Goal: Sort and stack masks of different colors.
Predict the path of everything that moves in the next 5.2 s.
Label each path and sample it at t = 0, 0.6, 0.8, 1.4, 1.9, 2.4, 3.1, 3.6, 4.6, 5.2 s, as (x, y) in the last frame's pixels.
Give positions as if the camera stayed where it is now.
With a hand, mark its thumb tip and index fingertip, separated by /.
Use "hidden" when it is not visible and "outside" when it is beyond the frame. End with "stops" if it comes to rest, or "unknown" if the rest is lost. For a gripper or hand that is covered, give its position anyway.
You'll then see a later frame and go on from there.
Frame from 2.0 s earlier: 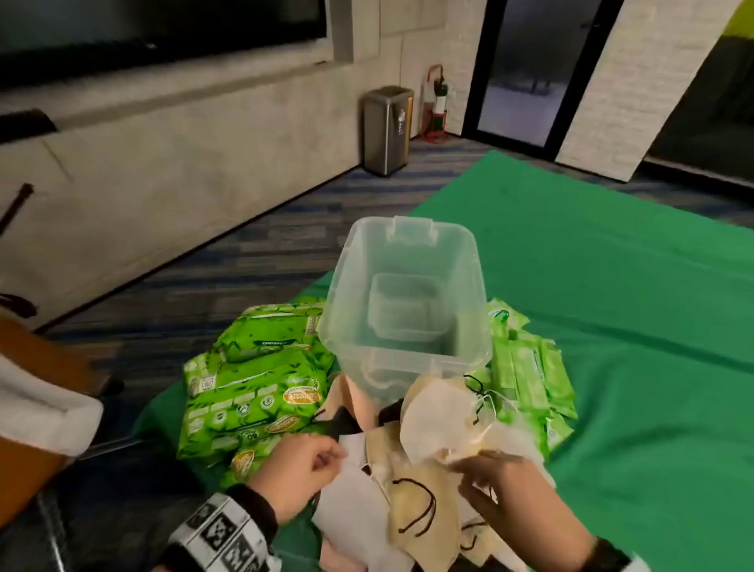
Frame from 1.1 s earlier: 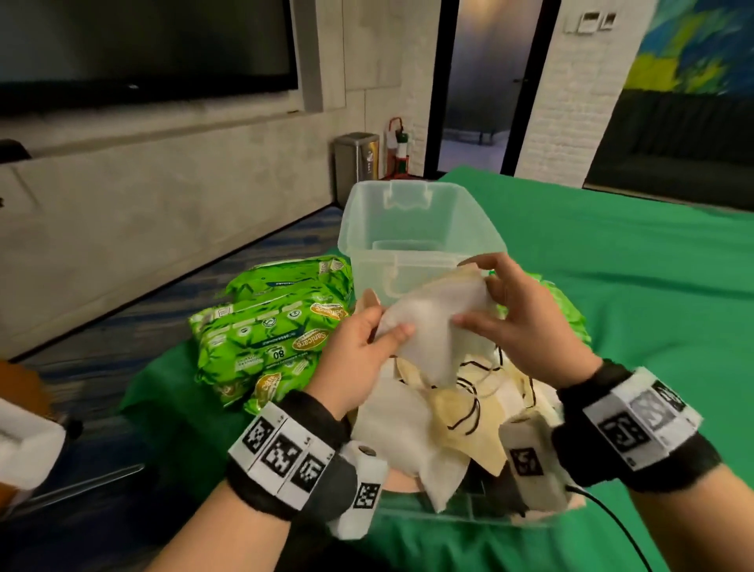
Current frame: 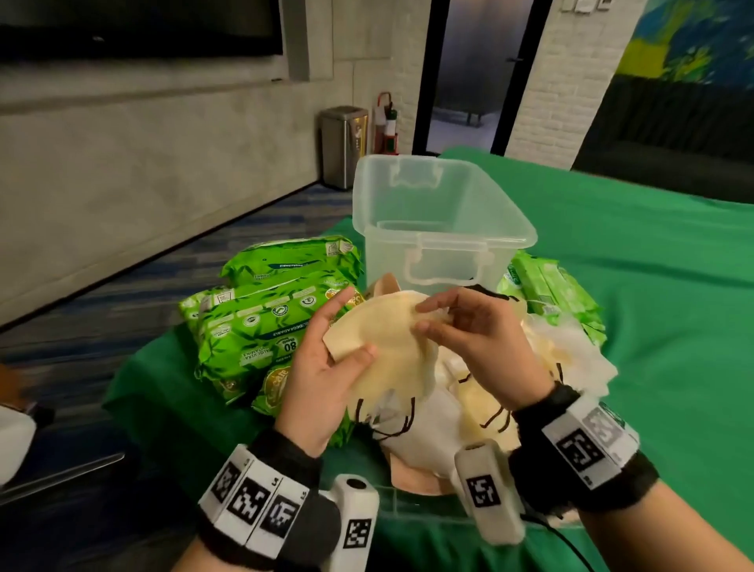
pale yellow face mask: (386, 346) (414, 387) (415, 396) (442, 413) (444, 415) (404, 406) (340, 394) (342, 402) (347, 416) hidden
dark grey face mask: (387, 329) (387, 329) (387, 329) (387, 329) (387, 329) (387, 329) (390, 327) (382, 370) (354, 355) (389, 349)
pink face mask: (385, 285) (385, 285) (385, 285) (385, 285) (385, 285) (385, 285) (392, 275) (470, 356) (464, 276) (423, 406)
left hand: (373, 348)/(355, 290) (407, 388)/(402, 332) (406, 395)/(403, 338) (403, 378)/(426, 370) (420, 392)/(431, 363) (371, 383)/(399, 379) (317, 372)/(335, 363) (298, 313)/(375, 336) (324, 350)/(339, 321) (413, 377)/(416, 360)
right hand: (410, 327)/(417, 309) (434, 349)/(434, 328) (430, 363)/(438, 342) (445, 344)/(444, 354) (439, 343)/(451, 358) (419, 317)/(433, 298) (401, 298)/(404, 284) (424, 341)/(437, 338) (500, 255)/(509, 240) (403, 363)/(403, 339)

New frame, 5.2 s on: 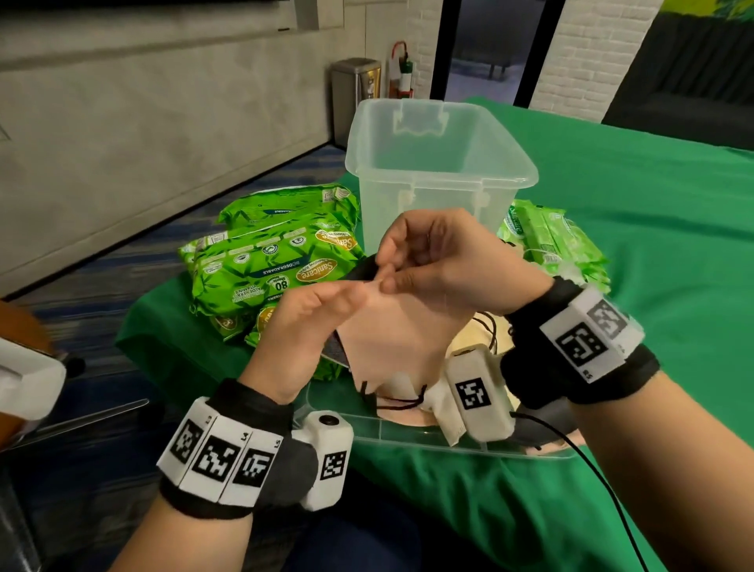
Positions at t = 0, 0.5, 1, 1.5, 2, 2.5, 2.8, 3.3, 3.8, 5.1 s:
dark grey face mask: (360, 271) (372, 258) hidden hidden hidden hidden hidden hidden hidden hidden
pink face mask: (398, 333) (383, 318) (388, 320) (376, 317) (353, 292) (375, 298) (396, 311) (396, 314) (396, 323) (371, 354)
pale yellow face mask: hidden hidden hidden hidden hidden (512, 311) (508, 302) (513, 230) (501, 274) (380, 294)
left hand: (380, 295)/(392, 288) (378, 303)/(372, 282) (377, 308)/(377, 261) (364, 299)/(364, 243) (337, 290)/(348, 275) (354, 291)/(368, 278) (375, 301)/(391, 288) (379, 305)/(392, 293) (376, 310)/(391, 299) (373, 303)/(355, 250)
right hand: (382, 295)/(380, 269) (403, 291)/(409, 251) (388, 274)/(403, 223) (374, 287)/(380, 249) (403, 314)/(401, 292) (502, 284)/(503, 259) (493, 318)/(523, 266) (545, 209)/(549, 205) (503, 297)/(529, 291) (490, 218)/(495, 211)

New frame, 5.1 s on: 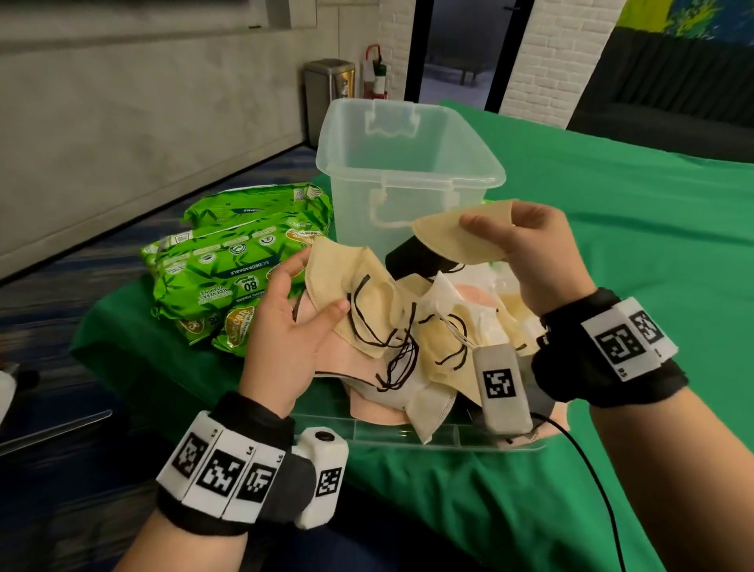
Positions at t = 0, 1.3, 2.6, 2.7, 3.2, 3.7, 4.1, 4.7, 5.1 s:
pink face mask: (342, 354) (346, 358) (350, 371) (340, 320) (347, 260) hidden hidden hidden hidden
pale yellow face mask: (351, 292) (354, 291) (394, 325) (393, 321) (369, 317) (361, 310) (342, 299) (330, 304) (319, 305)
pale yellow face mask: (464, 233) (455, 273) hidden hidden hidden hidden hidden hidden hidden
white face mask: (396, 385) (396, 385) (396, 385) (396, 385) (396, 385) (396, 385) (396, 385) (396, 385) (421, 287)
pale yellow face mask: (450, 351) (450, 351) (450, 351) (450, 351) (450, 351) (450, 351) (450, 351) (435, 369) (469, 323)
left hand: (345, 302)/(325, 249) (348, 299)/(356, 281) (390, 332)/(385, 291) (383, 325)/(367, 271) (341, 269)/(364, 269) (349, 300)/(349, 252) (315, 287)/(331, 270) (314, 295)/(319, 282) (300, 291)/(307, 276)
right hand: (459, 217)/(463, 210) (452, 244)/(464, 253) (376, 280)/(384, 249) (383, 275)/(386, 243) (378, 262)/(394, 260) (362, 277)/(392, 239) (384, 335)/(372, 297) (399, 382)/(397, 317) (452, 273)/(476, 277)

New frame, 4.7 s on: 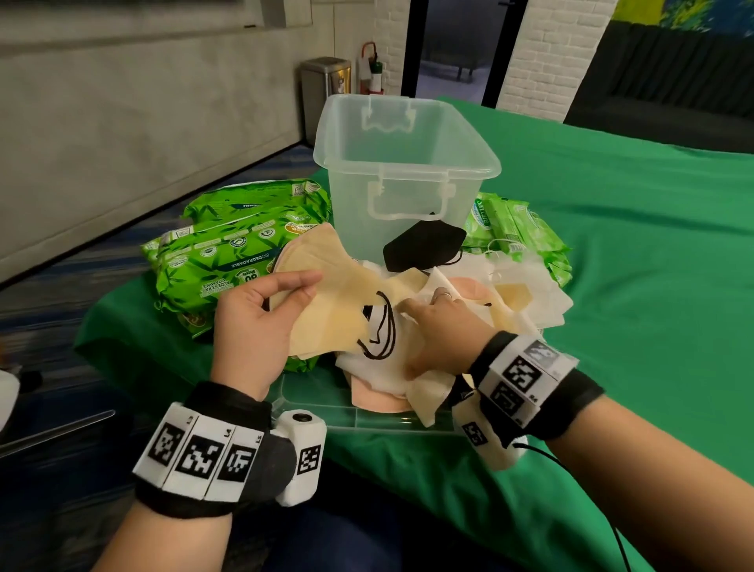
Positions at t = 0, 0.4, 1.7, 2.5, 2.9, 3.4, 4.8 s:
pale yellow face mask: (330, 292) (320, 294) (359, 339) (363, 338) (350, 338) (352, 336) (350, 330)
white face mask: (386, 363) (418, 270) (356, 269) (359, 287) (360, 287) (369, 287) (359, 238)
pale yellow face mask: (434, 354) (466, 306) (441, 274) (402, 266) (400, 257) (398, 247) (409, 304)
left hand: (315, 285)/(319, 272) (301, 281)/(308, 266) (355, 276)/(337, 234) (357, 282)/(351, 226) (354, 273)/(372, 267) (354, 274)/(366, 258) (357, 278)/(369, 262)
right hand: (399, 371)/(397, 308) (450, 263)/(473, 265) (448, 252)/(472, 252) (407, 261)/(423, 211) (441, 253)/(422, 236) (413, 281)/(407, 259) (408, 272)/(427, 259)

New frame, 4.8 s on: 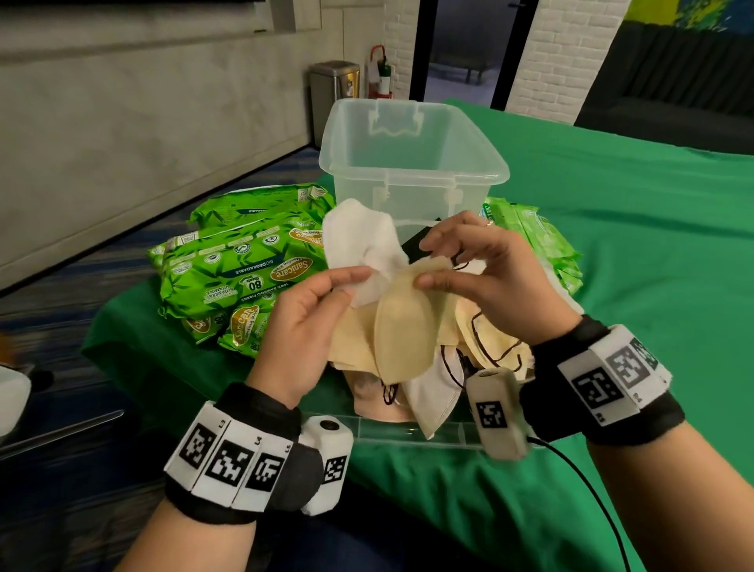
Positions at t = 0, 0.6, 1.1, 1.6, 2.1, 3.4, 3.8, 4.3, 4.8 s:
pale yellow face mask: (353, 340) (374, 354) (384, 377) (385, 383) (372, 377) (371, 398) (368, 381) (360, 370) (365, 376)
white face mask: (360, 250) (378, 235) (371, 252) (364, 268) (358, 283) (388, 283) (377, 270) (365, 268) (361, 270)
pale yellow face mask: (412, 318) (428, 268) (417, 280) (413, 283) (399, 271) (439, 317) (429, 302) (452, 294) (435, 299)
white face mask: hidden hidden hidden hidden hidden hidden (394, 326) (401, 297) (388, 302)
left hand: (361, 287)/(373, 271) (396, 319)/(387, 252) (391, 333)/(426, 274) (398, 328)/(406, 285) (373, 319)/(353, 234) (394, 334)/(411, 307) (385, 318)/(389, 276) (364, 289)/(375, 266) (360, 301)/(384, 295)
right hand: (413, 281)/(432, 269) (440, 220)/(457, 220) (419, 230)/(432, 223) (409, 232)/(416, 220) (430, 227)/(458, 227) (419, 269)/(411, 246) (432, 256)/(445, 248) (461, 238)/(488, 235) (438, 249)/(474, 247)

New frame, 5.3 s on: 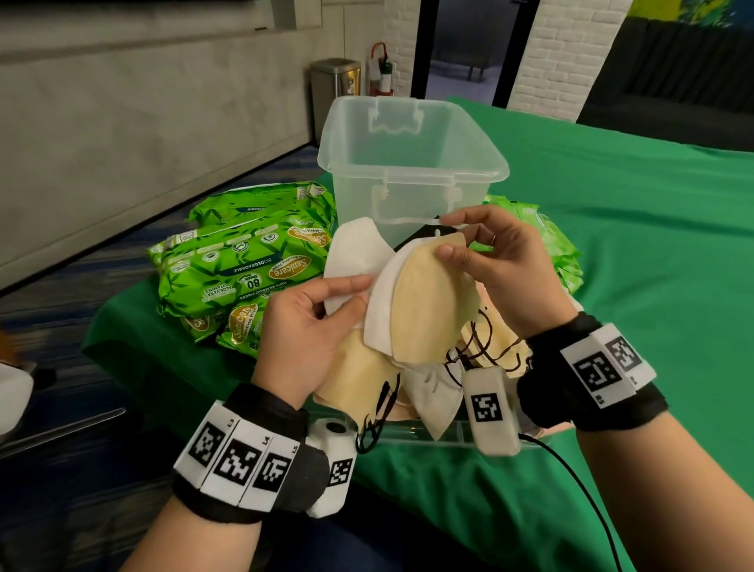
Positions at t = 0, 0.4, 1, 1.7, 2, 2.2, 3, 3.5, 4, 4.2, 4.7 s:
pale yellow face mask: (357, 380) (356, 383) (348, 386) (351, 382) (354, 377) (354, 384) (352, 381) (347, 384) (351, 371) (358, 366) (353, 354)
white face mask: (356, 262) (356, 266) (350, 261) (351, 256) (338, 250) (350, 253) (358, 253) (364, 261) (350, 279) (362, 281) (331, 261)
pale yellow face mask: (431, 301) (425, 312) (419, 317) (419, 299) (429, 312) (410, 312) (444, 360) (433, 348) (452, 282) (455, 226) hidden
white face mask: (381, 304) (382, 324) (368, 317) (390, 346) (375, 295) (368, 324) (395, 369) (387, 363) (401, 261) (421, 188) (368, 282)
left hand: (366, 295)/(374, 277) (381, 303)/(376, 279) (370, 305)/(370, 282) (374, 305)/(376, 278) (367, 297)/(361, 272) (372, 306)/(372, 277) (374, 305)/(378, 281) (386, 311)/(385, 282) (370, 303)/(374, 274) (370, 303)/(377, 296) (330, 270)/(369, 285)
right hand: (435, 250)/(442, 225) (414, 252)/(415, 251) (429, 271)/(435, 258) (409, 262)/(398, 233) (423, 256)/(406, 221) (413, 257)/(402, 233) (404, 314)/(388, 281) (409, 300)/(407, 291) (448, 229)/(451, 220) (472, 195)/(479, 183) (387, 324)/(383, 318)

